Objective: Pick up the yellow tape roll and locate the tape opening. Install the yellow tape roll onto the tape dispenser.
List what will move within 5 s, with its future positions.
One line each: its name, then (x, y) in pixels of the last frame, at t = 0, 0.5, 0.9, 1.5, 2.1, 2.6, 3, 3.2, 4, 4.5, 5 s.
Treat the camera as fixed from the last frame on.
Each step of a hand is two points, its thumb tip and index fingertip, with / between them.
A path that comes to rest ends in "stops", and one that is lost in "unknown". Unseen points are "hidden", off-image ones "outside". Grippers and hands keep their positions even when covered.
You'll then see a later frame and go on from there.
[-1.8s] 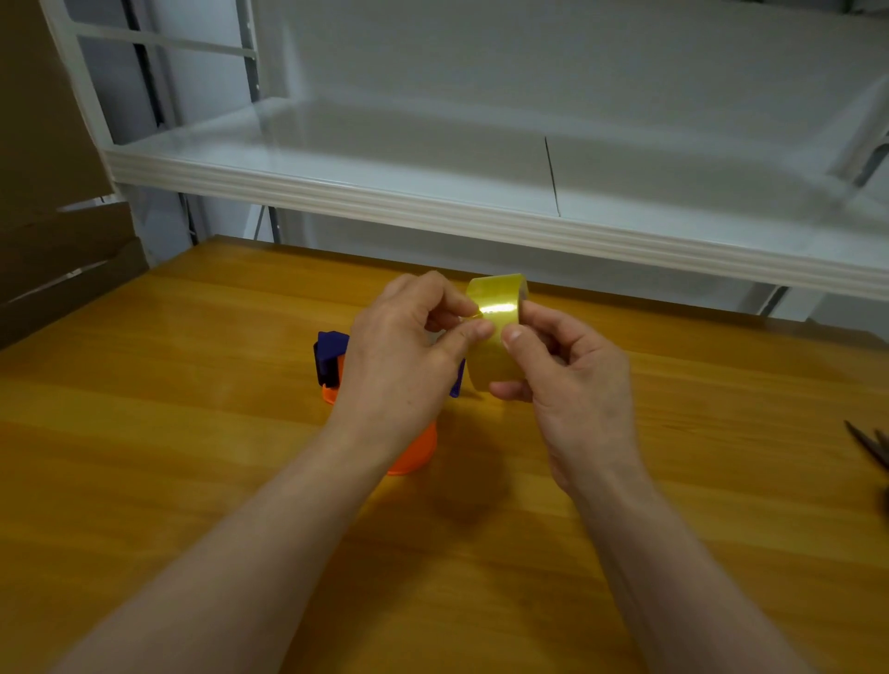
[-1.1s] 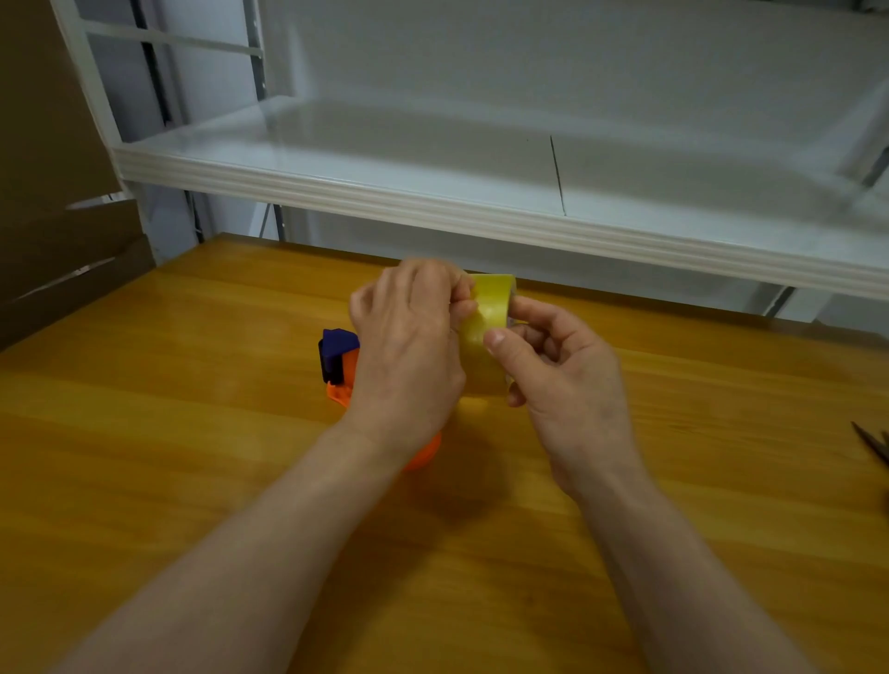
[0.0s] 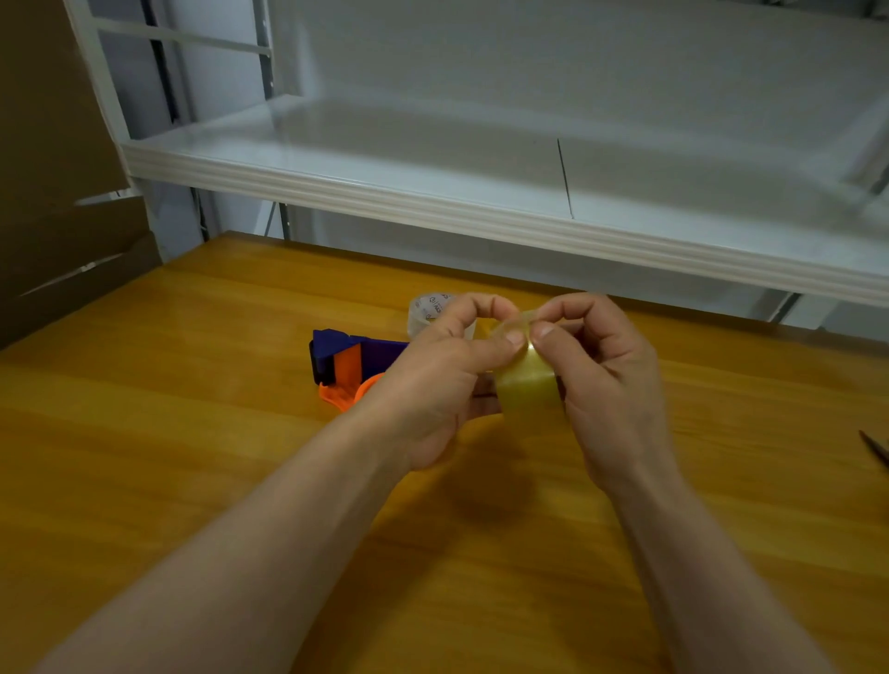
yellow tape roll: (528, 375) (354, 276) (333, 283) (349, 299) (369, 309) (434, 332) (434, 327) (429, 319) (415, 331) (406, 361) (420, 321)
orange and blue tape dispenser: (358, 372) (358, 372) (381, 389) (442, 398) (485, 340) (529, 291) (519, 285) (539, 272) (508, 296) (455, 328) (422, 343)
left hand: (527, 338)/(527, 323) (328, 220)/(322, 218) (315, 215)/(306, 220) (333, 230)/(336, 224) (357, 237)/(363, 232) (433, 265)/(441, 264) (428, 259)/(437, 259) (421, 249)/(434, 248) (423, 258)/(430, 265) (429, 282)/(441, 271) (422, 276)/(429, 269)
right hand: (538, 326)/(531, 325) (499, 340)/(488, 324) (420, 348)/(411, 327) (485, 384)/(486, 379) (509, 336)/(500, 333) (519, 299)/(578, 262) (495, 307)/(525, 281) (509, 294)/(555, 270) (518, 322)/(483, 321) (449, 360)/(433, 362) (406, 396)/(398, 360)

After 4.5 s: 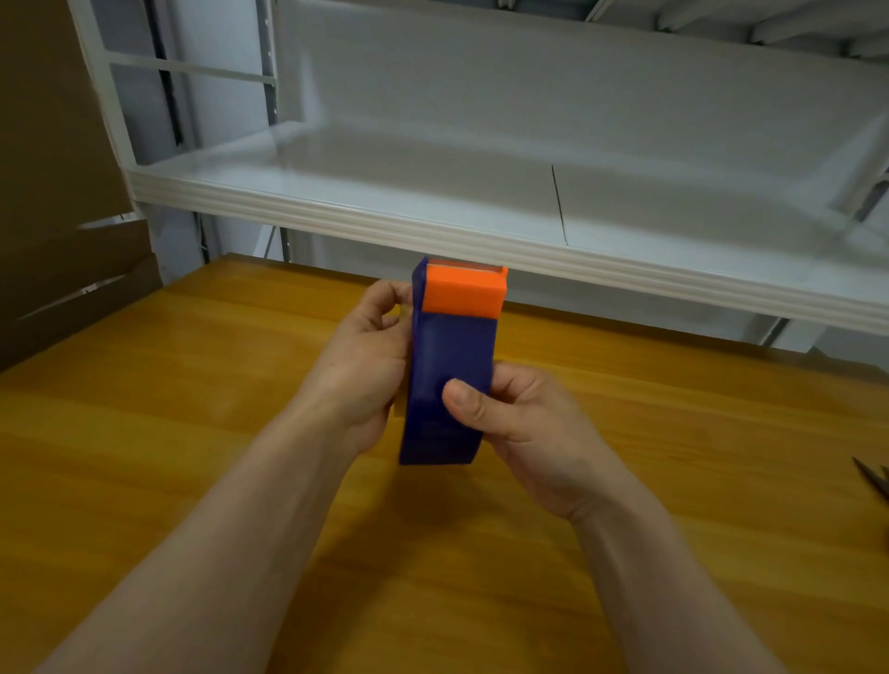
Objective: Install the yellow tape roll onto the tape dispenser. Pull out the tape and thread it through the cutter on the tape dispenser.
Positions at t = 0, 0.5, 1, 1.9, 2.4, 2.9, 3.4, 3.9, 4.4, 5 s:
yellow tape roll: (403, 389) (417, 350) (432, 308) (459, 355) (451, 372) (497, 347) (503, 339) (504, 337) (497, 353) (506, 342)
orange and blue tape dispenser: (451, 361) (418, 377) (423, 386) (437, 405) (441, 427) (486, 406) (505, 397) (520, 394) (505, 403) (509, 393)
left hand: (427, 312)/(438, 301) (419, 306)/(426, 300) (426, 308)/(426, 303) (464, 327)/(461, 326) (471, 341)/(463, 341) (451, 299)/(465, 274) (512, 461)/(524, 317) (527, 446)/(539, 398) (505, 460)/(523, 420) (502, 448)/(520, 404)
right hand: (446, 390)/(429, 390) (402, 426)/(395, 389) (402, 430)/(409, 408) (490, 347)/(482, 319) (472, 352)/(465, 339) (511, 343)/(513, 339) (519, 339)/(519, 335) (531, 342)/(533, 338) (554, 328)/(548, 324) (569, 299)/(566, 292)

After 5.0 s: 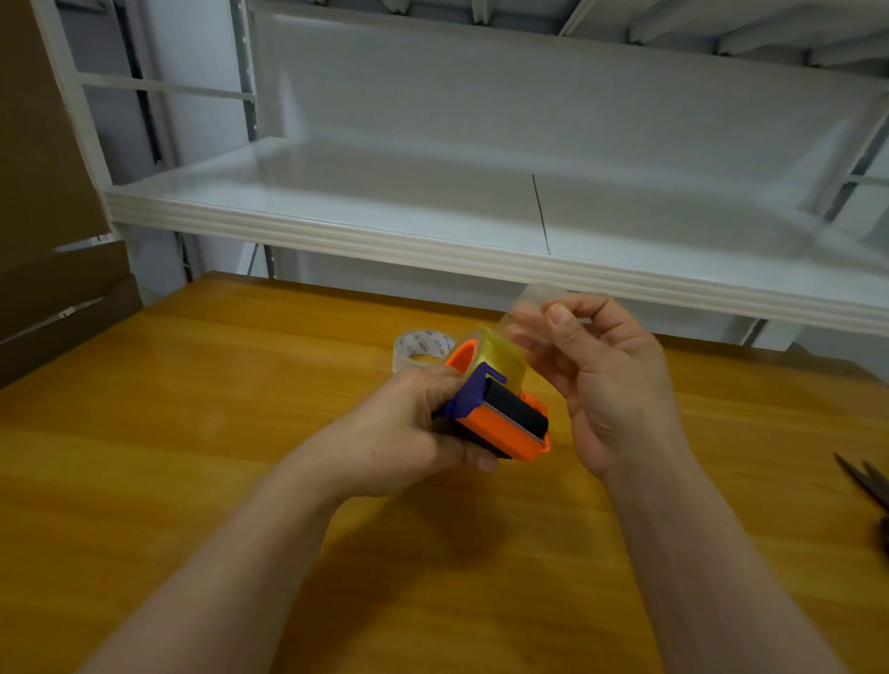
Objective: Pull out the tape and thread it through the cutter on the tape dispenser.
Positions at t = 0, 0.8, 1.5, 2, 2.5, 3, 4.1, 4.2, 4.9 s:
yellow tape roll: (492, 357) (455, 298) (444, 293) (440, 287) (446, 286) (453, 289) (447, 286) (447, 286) (435, 292)
orange and blue tape dispenser: (496, 409) (452, 351) (459, 343) (455, 336) (456, 336) (468, 343) (470, 344) (470, 344) (473, 357)
left hand: (491, 463)/(508, 418) (475, 402)/(483, 371) (476, 389)/(486, 351) (477, 382)/(478, 343) (474, 385)/(465, 315) (488, 386)/(490, 329) (493, 391)/(496, 326) (492, 391)/(494, 330) (501, 396)/(504, 340)
right hand: (552, 312)/(549, 306) (504, 251)/(497, 254) (462, 269)/(478, 263) (481, 272)/(485, 263) (482, 278)/(487, 268) (506, 297)/(498, 287) (481, 304)/(476, 297) (479, 306)/(476, 299) (462, 323)/(459, 310)

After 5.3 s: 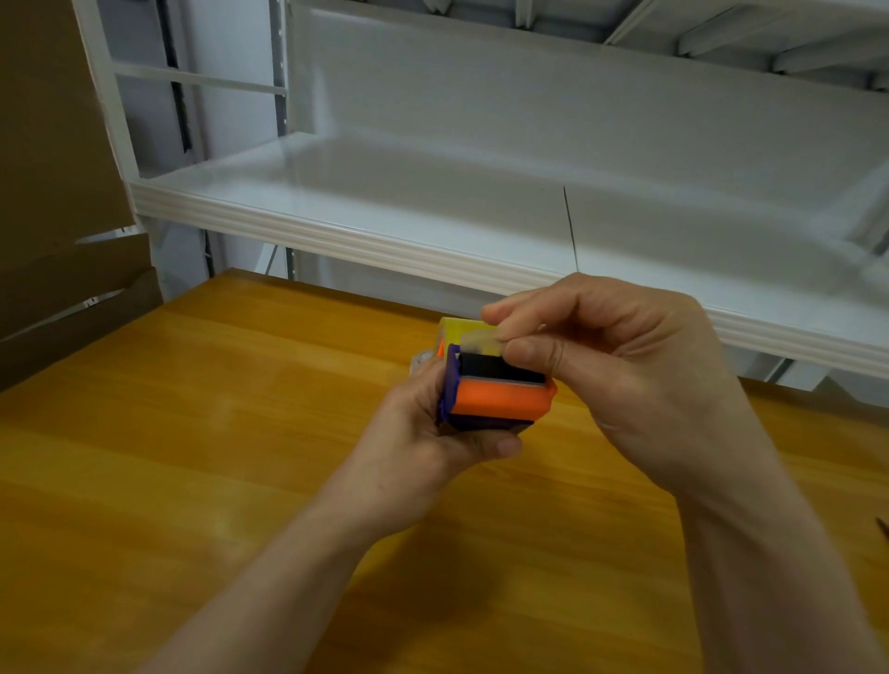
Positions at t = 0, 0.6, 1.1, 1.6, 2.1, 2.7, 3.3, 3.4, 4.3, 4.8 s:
yellow tape roll: (465, 336) (472, 327) (468, 332) (459, 329) (444, 321) (443, 320) (434, 321) (430, 321) (403, 345) (396, 347)
orange and blue tape dispenser: (495, 389) (509, 384) (498, 406) (482, 410) (462, 395) (463, 392) (453, 381) (450, 377) (453, 378) (445, 367)
left hand: (524, 444)/(522, 387) (529, 445)/(476, 367) (514, 443)/(446, 262) (523, 436)/(422, 255) (522, 420)/(407, 252) (504, 429)/(412, 259) (492, 428)/(404, 261) (489, 426)/(401, 265) (501, 410)/(432, 298) (500, 404)/(385, 269)
right hand: (513, 348)/(504, 337) (542, 324)/(537, 315) (525, 365)/(522, 363) (503, 418)/(519, 389) (485, 427)/(494, 399) (495, 387)/(482, 349) (484, 400)/(483, 389) (479, 398)/(473, 381) (497, 344)/(486, 300) (493, 338)/(490, 306)

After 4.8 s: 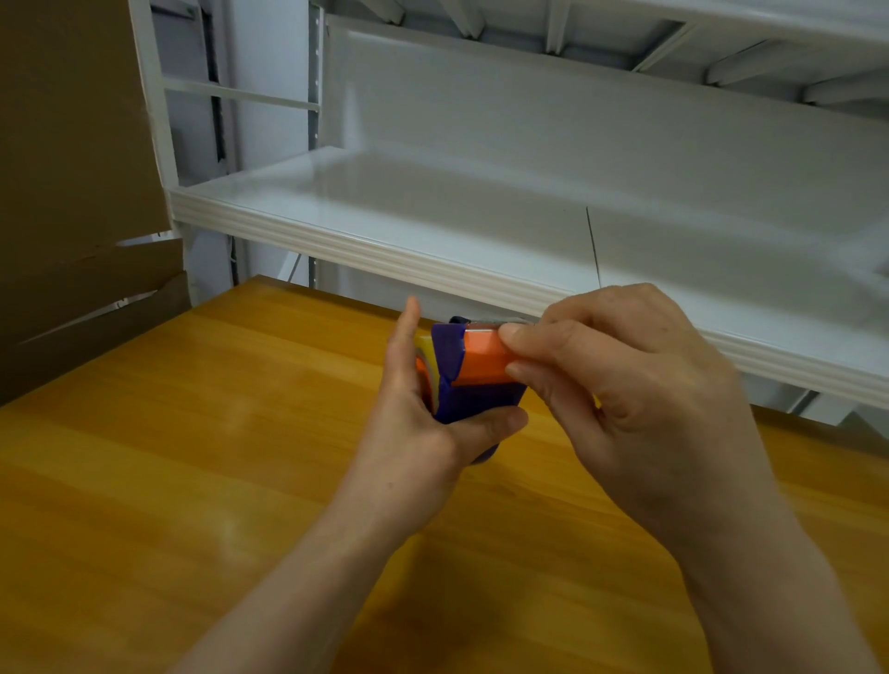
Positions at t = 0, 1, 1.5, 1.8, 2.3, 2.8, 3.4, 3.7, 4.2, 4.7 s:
yellow tape roll: (428, 364) (438, 379) (439, 372) (435, 369) (430, 359) (428, 360) hidden hidden hidden (516, 320)
orange and blue tape dispenser: (475, 386) (484, 401) (483, 399) (481, 397) (475, 391) (477, 384) (467, 381) (460, 385) (453, 384) (491, 368)
left hand: (530, 427)/(419, 286) (524, 424)/(474, 329) (515, 415)/(469, 326) (511, 412)/(464, 326) (509, 411)/(453, 313) (513, 423)/(428, 283) (500, 419)/(424, 299) (499, 416)/(457, 351) (495, 412)/(451, 343) (487, 416)/(432, 311)
right hand: (528, 360)/(525, 328) (522, 352)/(524, 335) (522, 353)/(524, 335) (521, 359)/(525, 345) (514, 363)/(521, 340) (556, 306)/(570, 338) (519, 410)/(522, 390) (494, 436)/(514, 399) (483, 456)/(491, 406) (498, 422)/(519, 401)

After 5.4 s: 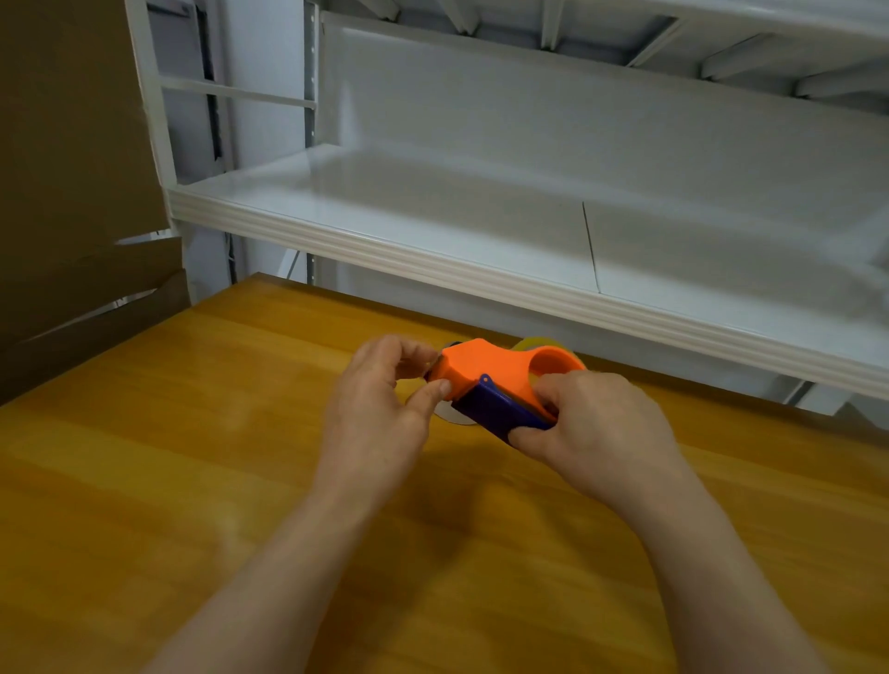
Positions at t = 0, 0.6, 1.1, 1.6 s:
orange and blue tape dispenser: (503, 386) (496, 443) (491, 452) (489, 453)
left hand: (449, 383)/(436, 358) (435, 422)/(436, 418) (444, 448)/(451, 453) (448, 458)/(436, 473)
right hand: (503, 425)/(526, 412) (519, 476)/(534, 455) (511, 487)/(520, 453) (512, 486)/(518, 453)

